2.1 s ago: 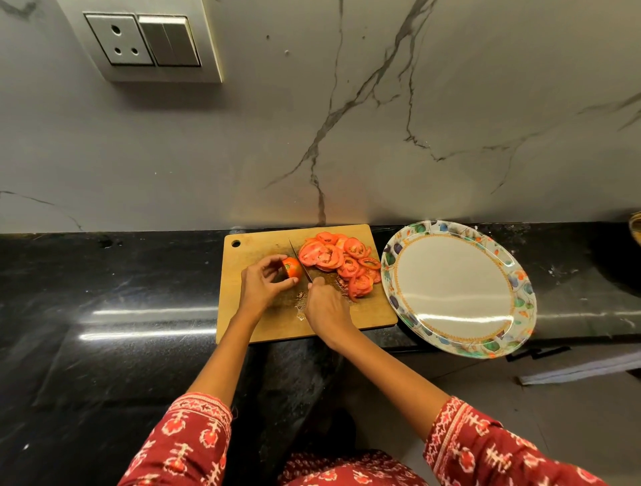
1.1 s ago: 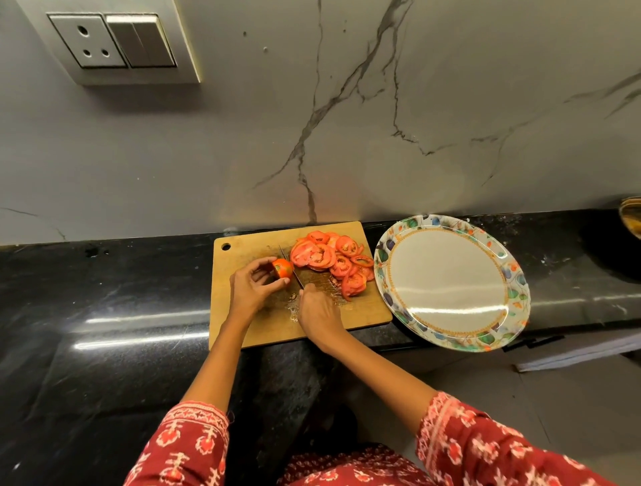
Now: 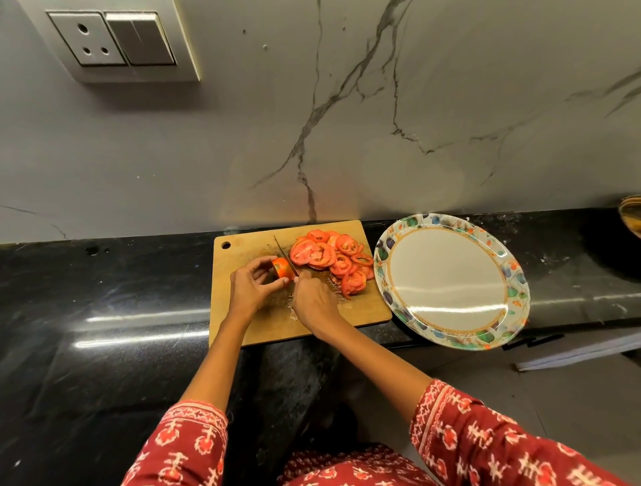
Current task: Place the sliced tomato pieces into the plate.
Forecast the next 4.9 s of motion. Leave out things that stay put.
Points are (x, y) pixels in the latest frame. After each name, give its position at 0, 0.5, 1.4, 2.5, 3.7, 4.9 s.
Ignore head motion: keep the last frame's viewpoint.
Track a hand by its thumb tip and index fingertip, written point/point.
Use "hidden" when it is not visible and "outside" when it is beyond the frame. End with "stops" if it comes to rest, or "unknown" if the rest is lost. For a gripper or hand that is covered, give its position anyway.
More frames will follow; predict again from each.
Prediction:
red-handled knife: (288, 262) (290, 266) (291, 278) stops
right hand: (300, 276)/(303, 277) (301, 283)/(304, 283) (298, 287)/(303, 290) stops

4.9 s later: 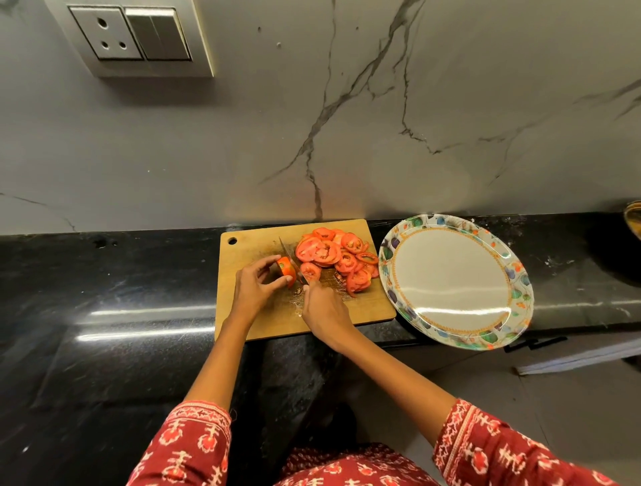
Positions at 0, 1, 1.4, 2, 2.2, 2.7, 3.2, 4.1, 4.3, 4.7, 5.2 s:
red-handled knife: (296, 271) (294, 266) (296, 279) (299, 289) (307, 298) (299, 272) (297, 276) (295, 273) (295, 275) (294, 278) (300, 288)
right hand: (306, 283)/(311, 286) (302, 278)/(307, 282) (302, 289)/(306, 295) (310, 303)/(312, 300) (321, 312)/(322, 307) (307, 281)/(311, 288) (305, 285)/(310, 289) (303, 286)/(309, 288) (301, 283)/(307, 285) (299, 286)/(305, 289) (309, 299)/(312, 298)

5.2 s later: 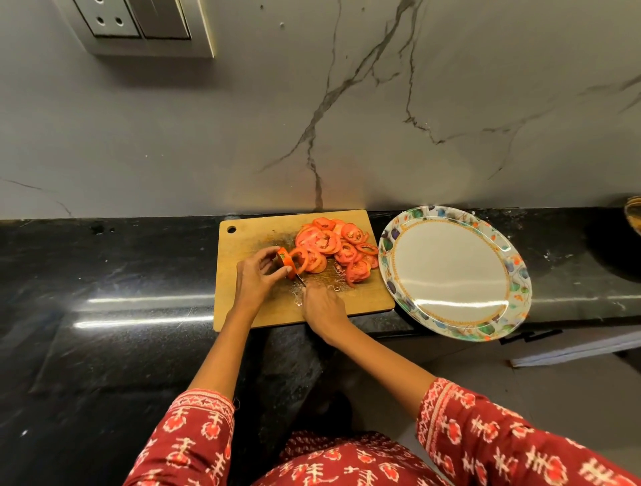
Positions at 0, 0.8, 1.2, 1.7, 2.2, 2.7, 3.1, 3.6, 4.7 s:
red-handled knife: (299, 278) (295, 265) (297, 268) (291, 256) (289, 257) (294, 268) (293, 272) (304, 291) (305, 285)
right hand: (308, 288)/(312, 288) (304, 277)/(309, 283) (306, 281)/(313, 284) (298, 270)/(305, 272) (298, 272)/(303, 274) (298, 278)/(305, 282) (298, 282)/(303, 287) (313, 302)/(316, 297) (314, 299)/(319, 300)

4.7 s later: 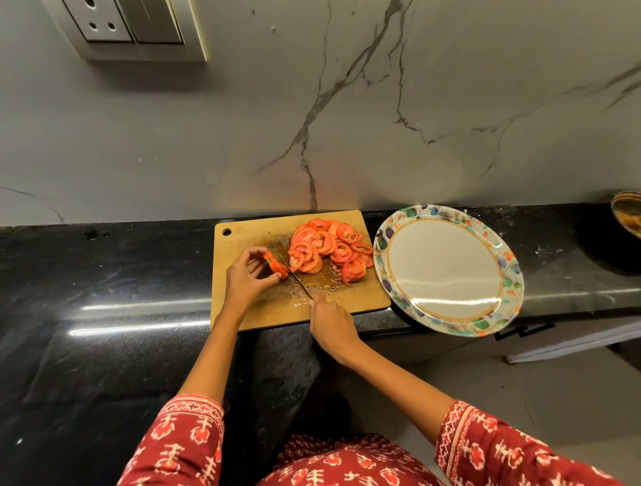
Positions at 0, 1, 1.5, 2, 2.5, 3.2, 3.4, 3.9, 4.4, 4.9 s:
red-handled knife: (301, 286) (299, 259) (297, 267) (298, 269) (298, 268) (294, 260) (296, 264) (294, 261) (293, 261) (297, 265)
small tomato: (274, 264) (281, 259) (285, 261) (284, 261) (284, 262) stops
left hand: (282, 277)/(268, 252) (286, 272)/(276, 248) (293, 275)/(282, 250) (291, 275)/(278, 251) (292, 276)/(279, 253) (292, 274)/(279, 252) (292, 276)/(278, 252) (294, 282)/(277, 254) stops
right hand: (310, 299)/(315, 299) (306, 272)/(311, 280) (306, 280)/(311, 286) (307, 282)/(312, 288) (306, 279)/(311, 284) (302, 275)/(308, 283) (302, 278)/(307, 287) (301, 275)/(307, 284) (302, 276)/(306, 286) (302, 280)/(306, 295)

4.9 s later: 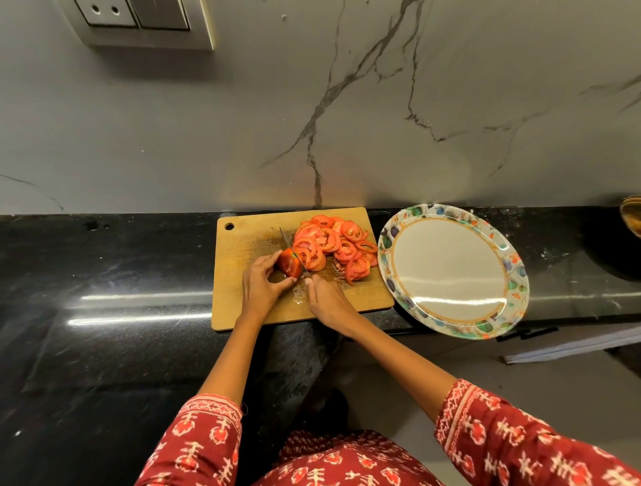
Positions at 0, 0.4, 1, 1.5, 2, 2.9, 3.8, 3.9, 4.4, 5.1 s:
red-handled knife: (301, 263) (304, 269) (294, 269) (293, 280) (295, 275) (293, 273) (308, 275) (326, 264) (387, 276) (288, 274)
small tomato: (290, 262) (291, 262) (285, 263) (277, 262) (278, 258) (271, 270) (275, 259) (294, 254) stops
left hand: (294, 280)/(278, 249) (294, 280)/(279, 252) (284, 272)/(272, 250) (282, 276)/(270, 253) (284, 270)/(270, 249) (267, 270)/(262, 259) (279, 258)/(271, 250) (298, 260)/(283, 240) (296, 275)/(293, 253) (251, 274)/(248, 259)
right hand: (306, 278)/(309, 293) (305, 280)/(310, 294) (297, 280)/(302, 291) (298, 289)/(303, 293) (310, 288)/(311, 286) (311, 287)/(312, 285) (319, 291)/(325, 296) (334, 283)/(339, 288) (384, 290)/(389, 287) (297, 291)/(302, 292)

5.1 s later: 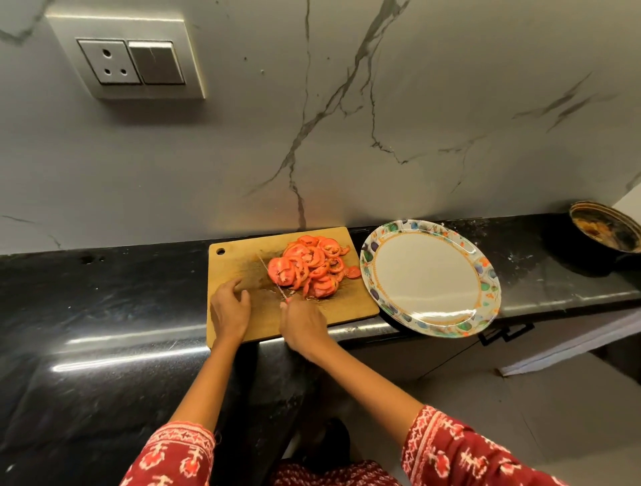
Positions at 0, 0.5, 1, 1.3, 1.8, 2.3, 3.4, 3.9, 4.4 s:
red-handled knife: (278, 288) (237, 285) (247, 294) stops
round tomato slice: hidden hidden (330, 247) (330, 247) (329, 247) (333, 246) (405, 244) (450, 256) (451, 256)
left hand: (244, 292)/(240, 279) (226, 297)/(225, 285) (227, 296)/(224, 283) (265, 265)/(263, 252) (275, 253)/(271, 243) (268, 255)/(264, 247) (345, 236)/(349, 226) (456, 264)/(439, 241) (442, 256)/(433, 239)
right hand: (287, 303)/(292, 305) (247, 298)/(249, 295) (314, 279)/(312, 275) (339, 247)/(343, 239) (328, 249)/(329, 240) (334, 242)/(336, 239) (403, 244)/(407, 234) (458, 246)/(455, 251) (456, 257)/(449, 245)

